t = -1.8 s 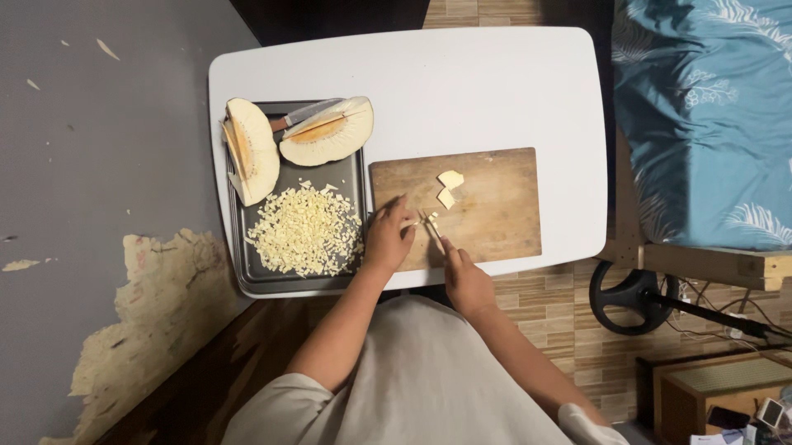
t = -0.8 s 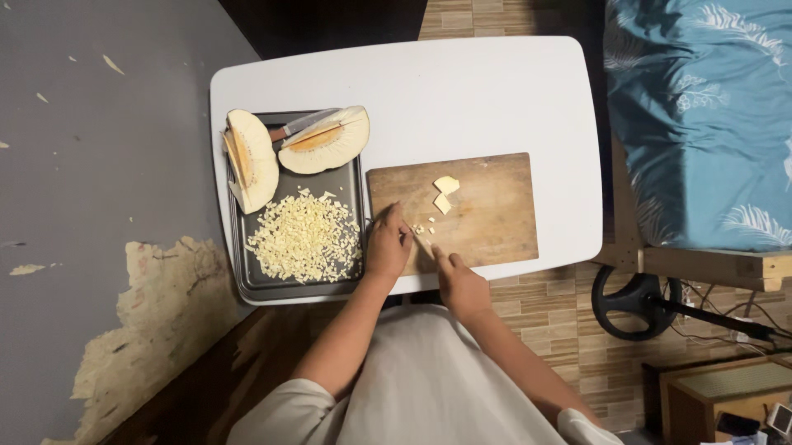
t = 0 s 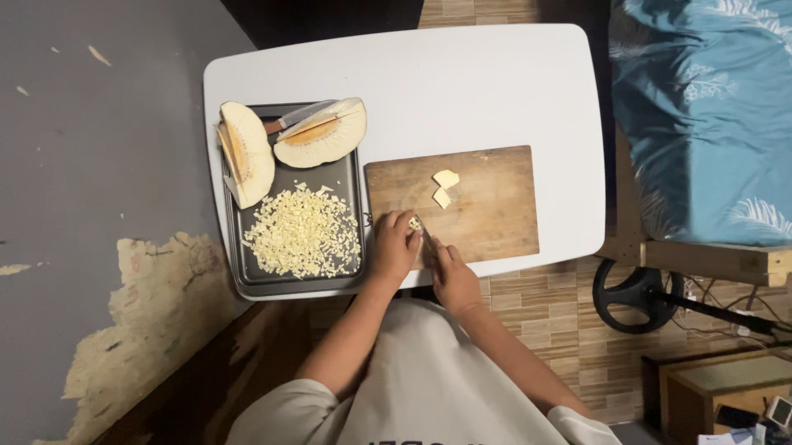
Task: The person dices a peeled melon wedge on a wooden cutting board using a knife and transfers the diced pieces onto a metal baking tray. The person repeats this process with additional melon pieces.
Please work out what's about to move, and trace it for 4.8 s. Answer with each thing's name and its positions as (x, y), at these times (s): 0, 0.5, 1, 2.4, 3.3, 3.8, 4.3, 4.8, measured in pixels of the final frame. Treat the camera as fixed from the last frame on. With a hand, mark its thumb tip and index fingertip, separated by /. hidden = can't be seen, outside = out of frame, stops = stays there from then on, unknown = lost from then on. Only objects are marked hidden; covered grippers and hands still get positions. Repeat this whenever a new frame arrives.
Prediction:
small dark-handled knife: (428, 240) (426, 251) (382, 253) (409, 252) (450, 213) (455, 216) (446, 217) (427, 215)
thin pale melon strip: (415, 224) (411, 224) (360, 224) hidden hidden hidden hidden hidden
squarish pale melon piece: (442, 198) (442, 198) (442, 198) (442, 198) (442, 198) (435, 198) (417, 209) (417, 206)
left hand: (420, 232)/(413, 212) (415, 230)/(412, 218) (370, 224)/(362, 214) (391, 226)/(388, 210) (415, 204)/(418, 181) (424, 201)/(435, 177) (412, 216)/(415, 188) (414, 211)/(414, 180)
right hand: (435, 268)/(434, 237) (427, 263)/(427, 239) (386, 268)/(381, 240) (412, 265)/(411, 241) (468, 242)/(462, 220) (469, 238)/(462, 217) (458, 245)/(457, 224) (444, 260)/(436, 220)

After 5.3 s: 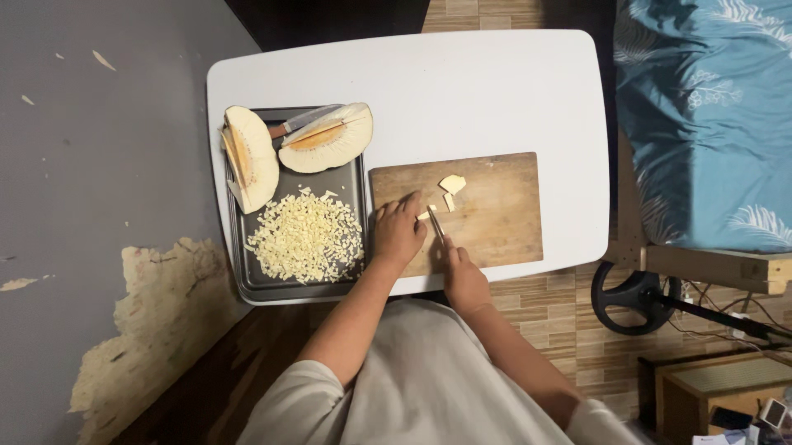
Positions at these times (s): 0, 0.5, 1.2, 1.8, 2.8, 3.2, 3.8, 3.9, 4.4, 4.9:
small dark-handled knife: (437, 227) (428, 221) (426, 226) (426, 228) (420, 225) (441, 235) (434, 235) (434, 238) (429, 245) (399, 250)
squarish pale melon piece: (424, 215) (422, 216) (424, 215) (425, 216) (425, 218) (425, 217) (421, 223) (422, 224) (419, 224) (387, 229)
left hand: (421, 223)/(418, 192) (422, 222)/(418, 192) (421, 223)/(413, 193) (421, 227)/(407, 189) (416, 227)/(400, 189) (416, 229)/(405, 193) (422, 232)/(420, 208) (420, 232)/(421, 213) (418, 231)/(418, 219) (386, 235)/(386, 223)
right hand: (453, 270)/(448, 235) (446, 268)/(437, 226) (445, 272)/(438, 234) (439, 271)/(431, 233) (438, 273)/(430, 235) (455, 276)/(451, 237) (449, 268)/(441, 235) (446, 271)/(438, 236) (437, 263)/(434, 236) (409, 272)/(402, 243)

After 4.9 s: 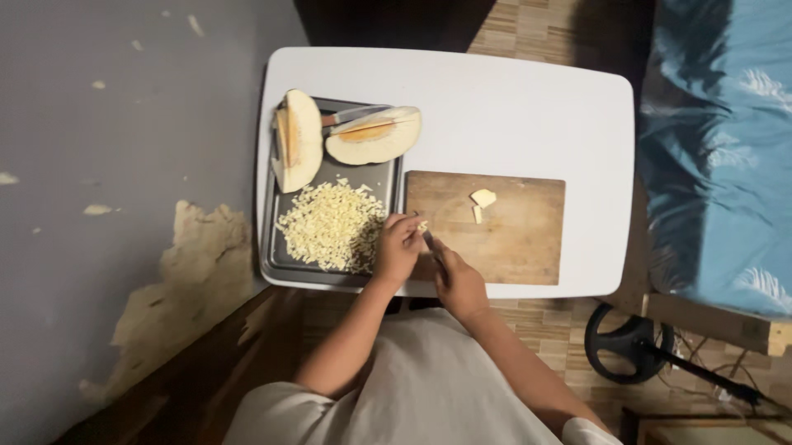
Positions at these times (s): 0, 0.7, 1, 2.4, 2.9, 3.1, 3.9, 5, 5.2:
small dark-handled knife: (432, 247) (393, 246) (417, 241) (470, 240) (463, 234) stops
squarish pale melon piece: (422, 226) (377, 229) hidden hidden hidden hidden hidden hidden hidden
short pale melon strip: (478, 214) (478, 214) (478, 214) (457, 225) stops
left hand: (420, 232)/(423, 220) (382, 227)/(375, 216) (370, 219)/(368, 207) (455, 232)/(458, 211) (455, 236)/(457, 209) (452, 232)/(454, 206) stops
right hand: (439, 270)/(436, 240) (395, 264)/(392, 236) (421, 265)/(421, 241) (479, 277)/(477, 245) (474, 271)/(468, 237) (477, 282)/(471, 247) (473, 275)/(468, 240) (472, 282)/(472, 249) (469, 276)/(467, 242)

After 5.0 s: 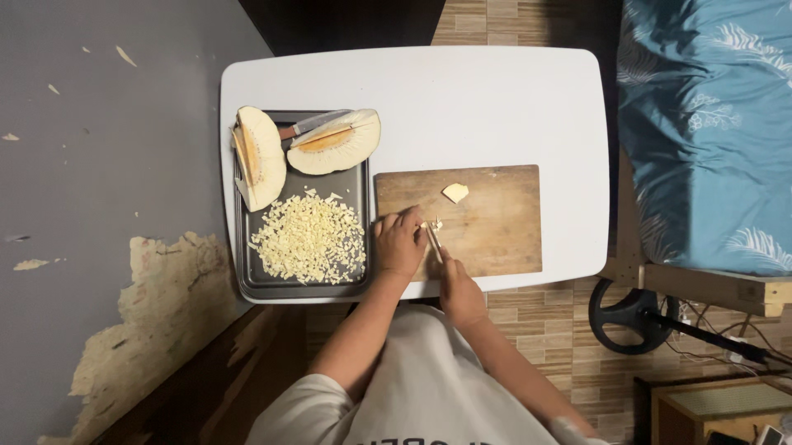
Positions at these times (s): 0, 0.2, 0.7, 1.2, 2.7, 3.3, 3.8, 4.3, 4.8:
small dark-handled knife: (434, 244) (430, 238) (427, 235) (433, 245) (460, 244) (440, 242) (428, 249) (369, 253) (402, 242)
short pale melon strip: (431, 225) (431, 226) (432, 228) (430, 229) (434, 230) (429, 233) (418, 237) (326, 254) hidden
left hand: (422, 231)/(418, 208) (422, 230)/(417, 208) (421, 232)/(418, 208) (421, 233)/(418, 210) (425, 235)/(427, 214) (429, 241)/(431, 224) (420, 240)/(420, 234) (331, 250)/(328, 239) (340, 244)/(338, 228)
right hand: (448, 281)/(445, 248) (444, 275)/(438, 241) (443, 277)/(436, 241) (448, 289)/(442, 251) (466, 269)/(469, 249) (445, 278)/(446, 245) (433, 272)/(434, 249) (377, 275)/(365, 243) (397, 260)/(405, 248)

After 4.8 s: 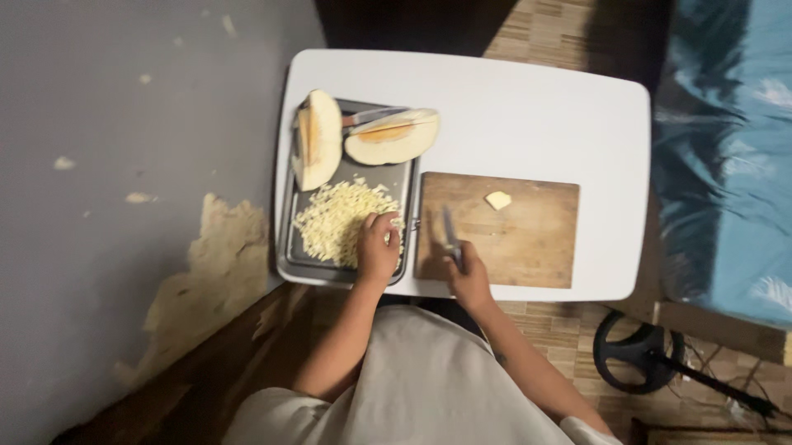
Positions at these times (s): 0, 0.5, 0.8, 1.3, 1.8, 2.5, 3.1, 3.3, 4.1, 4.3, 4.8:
small dark-handled knife: (452, 237) (489, 219) (470, 225) (444, 224) (481, 194) (489, 186) (481, 218) (482, 218) (487, 229) (487, 221) (483, 217)
angular pale melon chunk: (497, 199) (497, 199) (497, 199) (497, 199) (484, 207) (465, 218) (460, 209) (459, 209) (464, 211) stops
left hand: (394, 231)/(396, 215) (380, 231)/(385, 211) (368, 229)/(365, 212) (373, 226)/(369, 216) (436, 249)/(436, 237) (471, 228)/(468, 207) (466, 242)/(469, 216) stops
right hand: (445, 254)/(454, 244) (490, 240)/(493, 242) (468, 245)/(477, 245) (432, 240)/(442, 239) (487, 210)/(491, 206) (490, 210)/(491, 200) (498, 258)/(493, 227) (497, 261)/(491, 227) (503, 263)/(498, 237) (500, 252)/(497, 229) (497, 252)/(492, 225)

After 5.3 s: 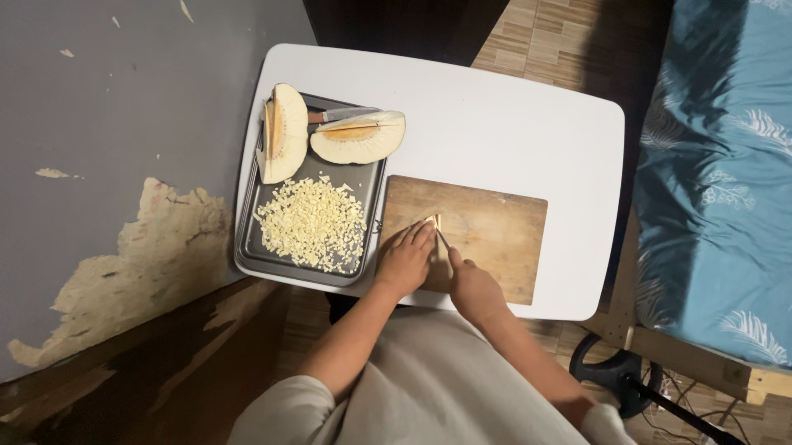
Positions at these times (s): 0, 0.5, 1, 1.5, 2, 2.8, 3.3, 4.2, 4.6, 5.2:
right hand: (458, 278)/(455, 250) (454, 264)/(452, 242) (457, 279)/(456, 252) (453, 270)/(450, 245) (456, 283)/(453, 254) (453, 277)/(452, 249) (452, 265)/(449, 238) (449, 267)/(446, 234) (455, 275)/(452, 249) (447, 267)/(445, 236)

